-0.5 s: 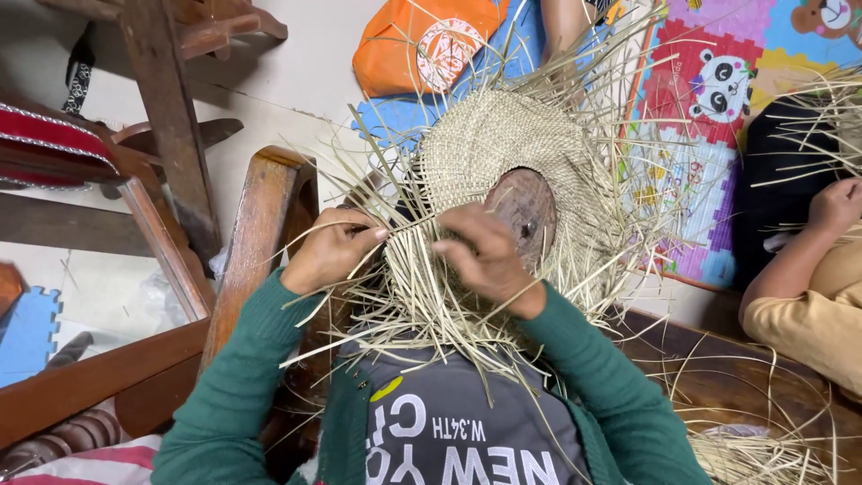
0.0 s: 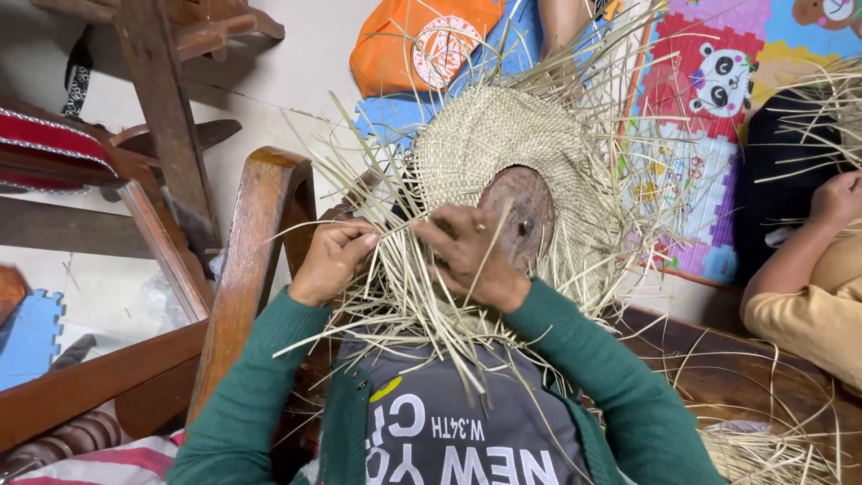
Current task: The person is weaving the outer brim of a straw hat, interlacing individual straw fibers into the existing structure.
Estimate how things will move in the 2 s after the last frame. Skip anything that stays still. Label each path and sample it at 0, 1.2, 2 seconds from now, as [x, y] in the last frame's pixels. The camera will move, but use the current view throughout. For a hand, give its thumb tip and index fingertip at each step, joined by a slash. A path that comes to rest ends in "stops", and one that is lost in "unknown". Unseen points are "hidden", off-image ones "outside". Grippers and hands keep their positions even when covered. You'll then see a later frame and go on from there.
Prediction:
right hand: [420, 267]/[416, 221] [389, 236]/[376, 226] [415, 257]/[390, 237]

